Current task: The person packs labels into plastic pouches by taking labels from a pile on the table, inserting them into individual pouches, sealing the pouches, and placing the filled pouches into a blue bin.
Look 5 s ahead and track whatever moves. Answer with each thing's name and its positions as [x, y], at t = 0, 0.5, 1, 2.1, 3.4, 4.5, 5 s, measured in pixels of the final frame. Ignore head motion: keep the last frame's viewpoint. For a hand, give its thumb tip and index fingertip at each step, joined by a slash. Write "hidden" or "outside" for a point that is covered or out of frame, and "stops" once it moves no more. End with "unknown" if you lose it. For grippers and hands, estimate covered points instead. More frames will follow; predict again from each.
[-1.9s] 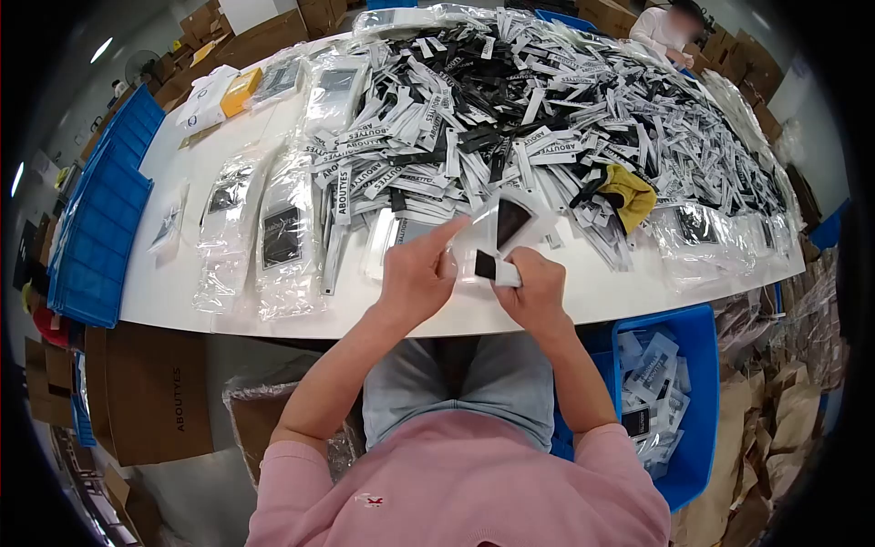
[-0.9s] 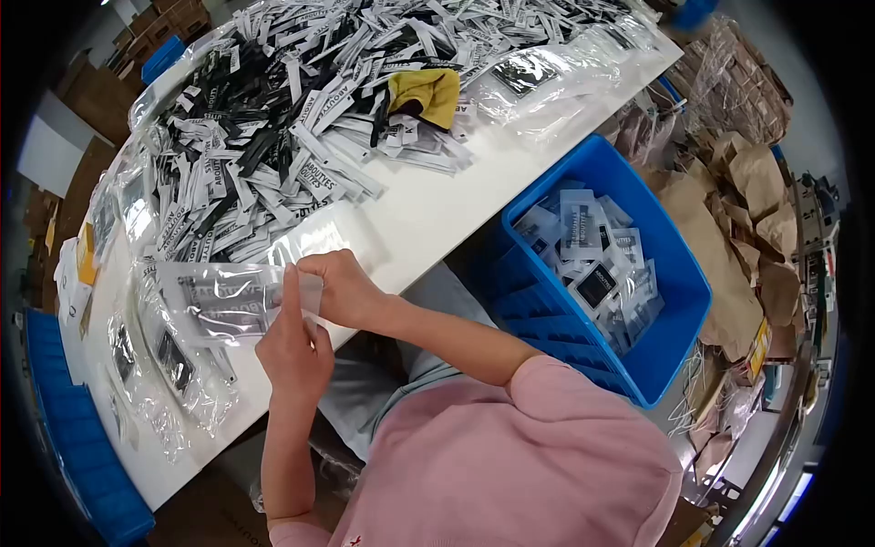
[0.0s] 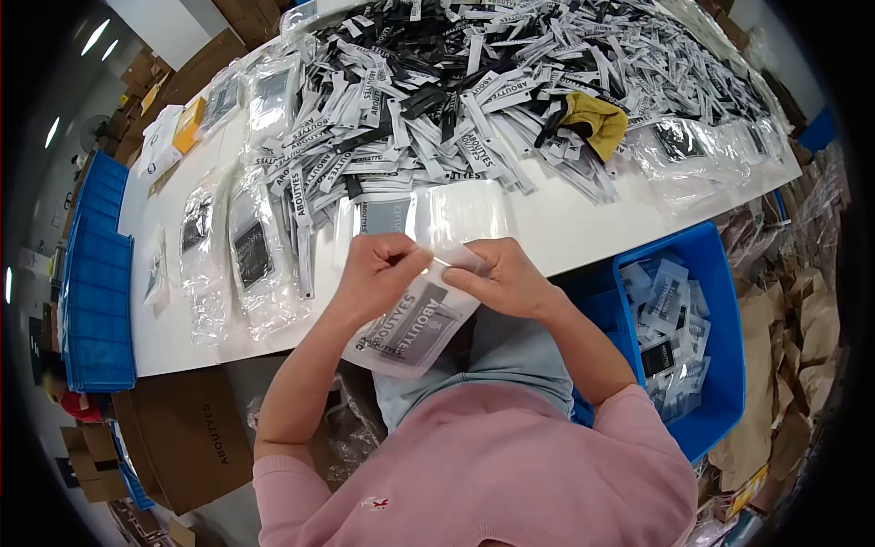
clear plastic pouch with gray print: [416, 317] [500, 316] hidden hidden hidden hidden hidden
bunch of black and white labels: [406, 319] [497, 315] hidden hidden hidden hidden hidden
clear plastic pouch with gray print: [417, 219] [417, 219] [417, 219] [416, 218] [413, 219] [373, 205] [422, 263]
bunch of black and white labels: hidden hidden hidden [511, 210] [456, 249] [376, 230] [371, 268]
left hand: [425, 262]/[420, 271] [433, 273]/[420, 272] [427, 260]/[425, 225] [390, 234]/[393, 229] [428, 255]/[438, 220] [432, 279]/[445, 224] [402, 242]/[431, 183]
right hand: [452, 274]/[452, 275] [535, 275]/[536, 272] [466, 142]/[450, 116] [486, 209]/[504, 212] [434, 259]/[450, 253] [437, 258]/[425, 242] [435, 264]/[421, 259]

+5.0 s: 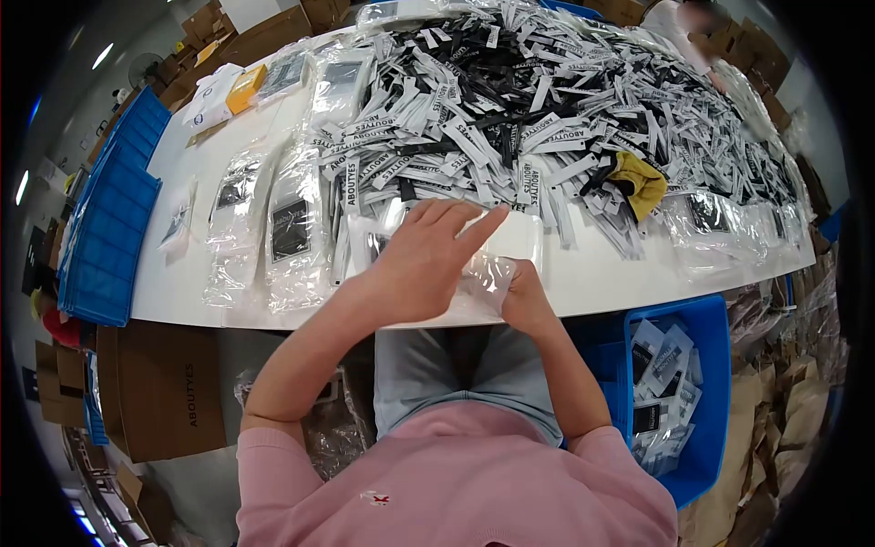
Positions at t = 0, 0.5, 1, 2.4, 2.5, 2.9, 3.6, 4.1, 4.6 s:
clear plastic pouch with gray print: [462, 278] [423, 302] [436, 318] hidden hidden hidden hidden hidden hidden
bunch of black and white labels: [419, 270] [407, 305] [426, 321] hidden hidden hidden hidden hidden hidden
clear plastic pouch with gray print: hidden [463, 233] [463, 233] [463, 233] [463, 233] [456, 227] [475, 235] [472, 232] [438, 173]
bunch of black and white labels: hidden hidden hidden [531, 121] [510, 127] [564, 150] [540, 233] [486, 277] [509, 243]
left hand: [461, 253]/[505, 205] [442, 279]/[442, 270] [457, 272]/[449, 281] [455, 278]/[457, 242] [453, 275]/[456, 242] [425, 243]/[428, 231] [488, 273]/[504, 255] [479, 274]/[487, 261] [449, 235]/[476, 198]
right hand: [477, 281]/[465, 273] [478, 277]/[470, 281] [483, 289]/[488, 294] [527, 123]/[536, 128] [504, 134]/[514, 133] [551, 147]/[546, 156] [517, 242]/[514, 258] [487, 282]/[487, 259] [492, 256]/[507, 243]

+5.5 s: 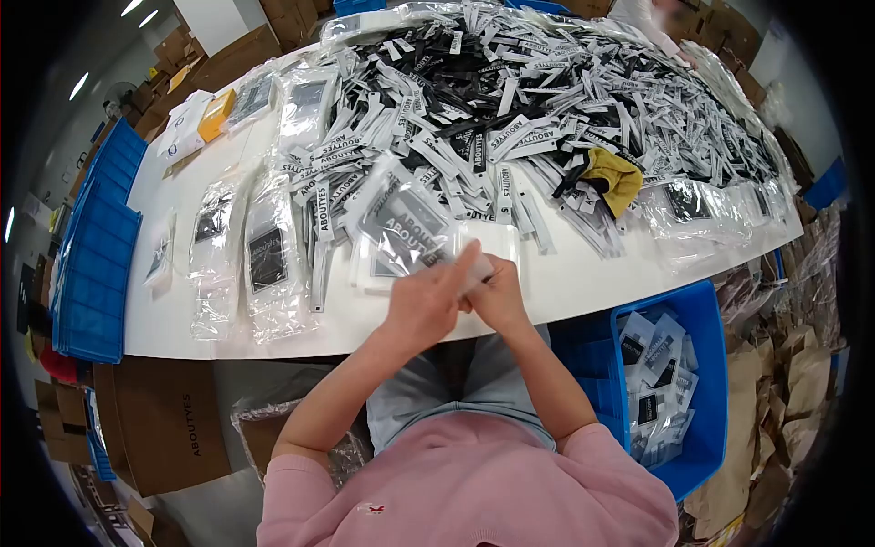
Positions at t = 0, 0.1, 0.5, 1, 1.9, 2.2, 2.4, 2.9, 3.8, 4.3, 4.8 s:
clear plastic pouch with gray print: [410, 226] [407, 233] [417, 292] [418, 334] hidden hidden hidden hidden hidden hidden hidden
bunch of black and white labels: [414, 239] [411, 237] [398, 300] [405, 336] hidden hidden hidden hidden hidden hidden hidden
clear plastic pouch with gray print: [444, 253] [444, 253] [444, 253] [444, 253] [444, 253] [444, 253] [444, 253] [420, 250] [418, 241] [417, 236] [433, 221]
bunch of black and white labels: hidden hidden hidden hidden hidden hidden [433, 152] [447, 143] [477, 237] [451, 251] [426, 265]
left hand: [454, 288]/[476, 242] [465, 304]/[491, 252] [413, 269]/[426, 253] [424, 277]/[419, 280] [445, 295]/[444, 259] [428, 297]/[429, 270] [428, 298]/[429, 268] [418, 279]/[419, 259] [413, 282]/[434, 257] [422, 261]/[433, 253] [413, 256]/[428, 223]
right hand: [454, 272]/[454, 284] [456, 267]/[455, 273] [458, 281]/[447, 284] [459, 300]/[467, 303] [541, 228]/[541, 204] [530, 181]/[536, 184] [440, 166]/[447, 164] [431, 153]/[434, 152] [457, 244]/[459, 269] [428, 266]/[435, 260] [423, 272]/[432, 251]

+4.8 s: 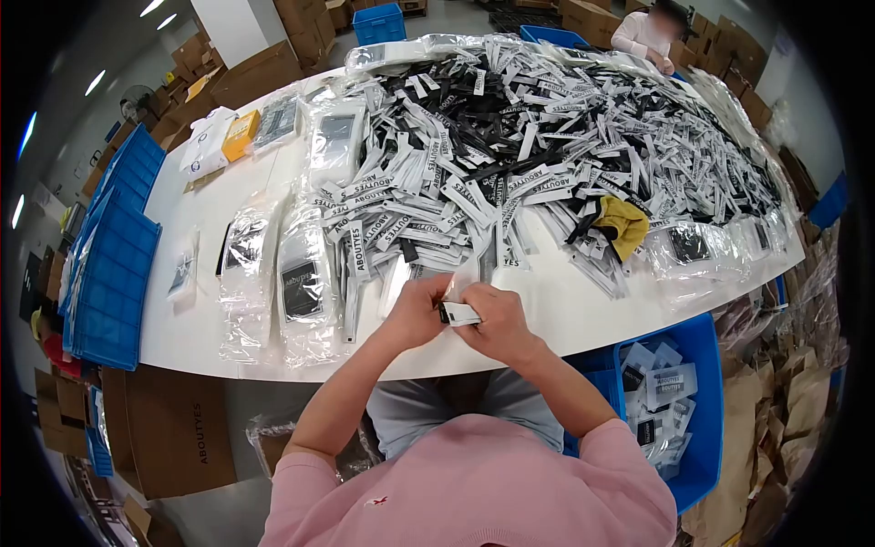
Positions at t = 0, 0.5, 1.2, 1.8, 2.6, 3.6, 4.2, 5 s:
clear plastic pouch with gray print: [466, 273] [431, 220] [418, 250] [414, 334] [613, 373] hidden hidden hidden
bunch of black and white labels: [459, 313] [440, 287] [414, 251] [406, 331] [613, 370] hidden hidden hidden
bunch of black and white labels: hidden hidden hidden hidden hidden [479, 164] [571, 271] [525, 275]
left hand: [446, 301]/[460, 273] [441, 285]/[464, 249] [442, 301]/[461, 247] [442, 286]/[431, 295] [412, 318]/[399, 320] [458, 328]/[460, 288] [449, 304]/[454, 283] [474, 316]/[486, 291]
right hand: [456, 319]/[465, 301] [452, 277]/[444, 266] [455, 291]/[444, 281] [451, 296]/[450, 297] [631, 329]/[633, 326] [486, 178]/[483, 167] [561, 256]/[555, 269] [501, 284]/[501, 297]

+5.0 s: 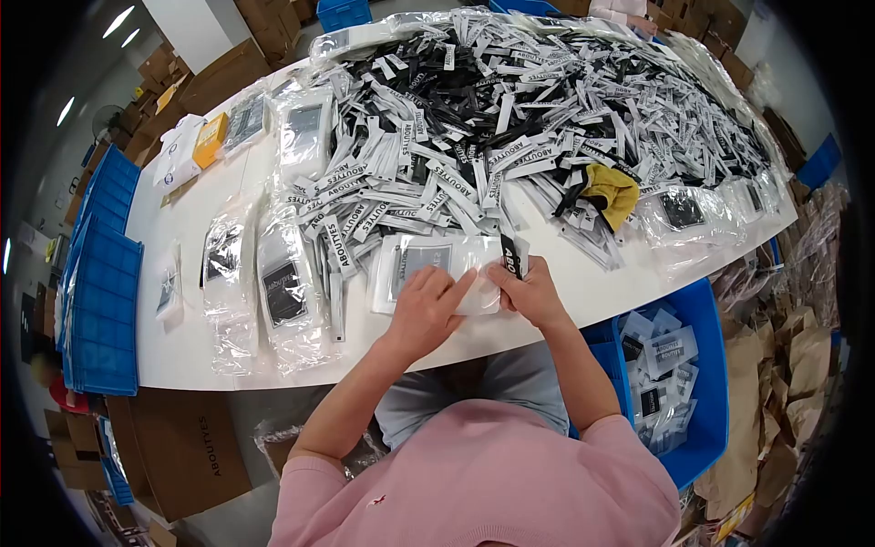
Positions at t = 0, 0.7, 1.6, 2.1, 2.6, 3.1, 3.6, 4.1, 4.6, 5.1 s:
clear plastic pouch with gray print: [444, 268] [456, 272] [381, 201] [404, 237] [415, 291] [412, 319] [549, 340] hidden hidden hidden
bunch of black and white labels: [513, 256] [450, 304] [431, 270] [403, 243] [394, 308] [404, 327] [547, 338] hidden hidden hidden
clear plastic pouch with gray print: hidden hidden [450, 274] [450, 274] [450, 274] [450, 274] [450, 274] [450, 274] [450, 274] [427, 265]
bunch of black and white labels: hidden hidden hidden hidden hidden hidden hidden [448, 187] [458, 142] [540, 176]
left hand: [463, 305]/[473, 277] [439, 282]/[447, 265] [415, 266]/[410, 217] [443, 297]/[455, 243] [410, 269]/[407, 265] [419, 278]/[414, 282] [421, 299]/[409, 299] [446, 315]/[448, 278] [433, 316]/[433, 284] [413, 286]/[419, 271]
right hand: [488, 268]/[490, 281] [455, 312]/[453, 291] [427, 286]/[421, 271] [448, 278]/[446, 272] [453, 276]/[443, 276] [450, 296]/[452, 296] [576, 293]/[581, 293] [452, 199]/[455, 188] [458, 148]/[467, 144] [518, 176]/[520, 187]

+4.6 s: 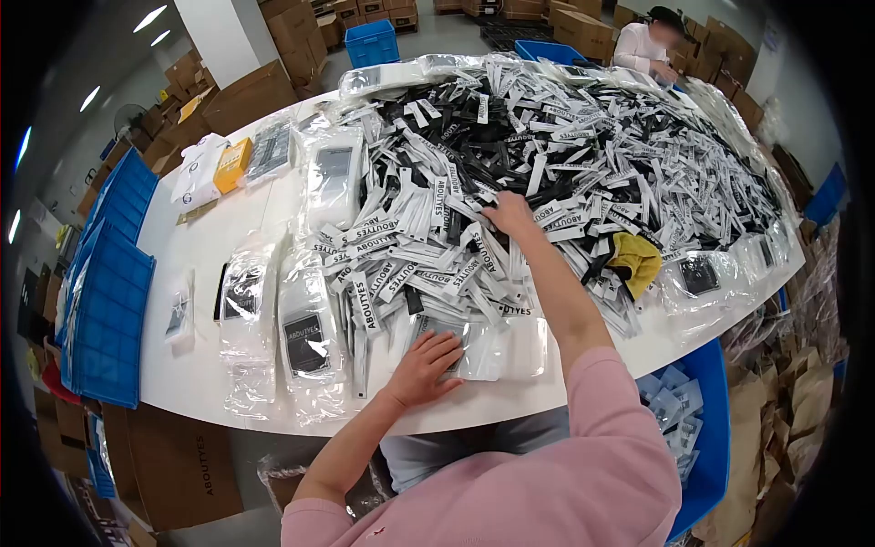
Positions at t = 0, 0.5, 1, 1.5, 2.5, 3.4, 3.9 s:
clear plastic pouch with gray print: [470, 347] [463, 341] [495, 358] [492, 370] [447, 276] [462, 372] [435, 422]
bunch of black and white labels: [489, 202] [573, 250] [553, 328] [506, 357] hidden hidden [422, 411]
left hand: [458, 381]/[461, 351] [441, 352]/[447, 337] [478, 364]/[498, 347] [480, 365]/[494, 359] [452, 338]/[473, 301] [449, 338]/[476, 292] [458, 362]/[441, 366]
right hand: [490, 210]/[498, 205] [552, 249]/[552, 259] [533, 330]/[537, 348] [485, 370]/[490, 363] [470, 340]/[472, 327] [469, 353]/[459, 346] [463, 373]/[468, 373]

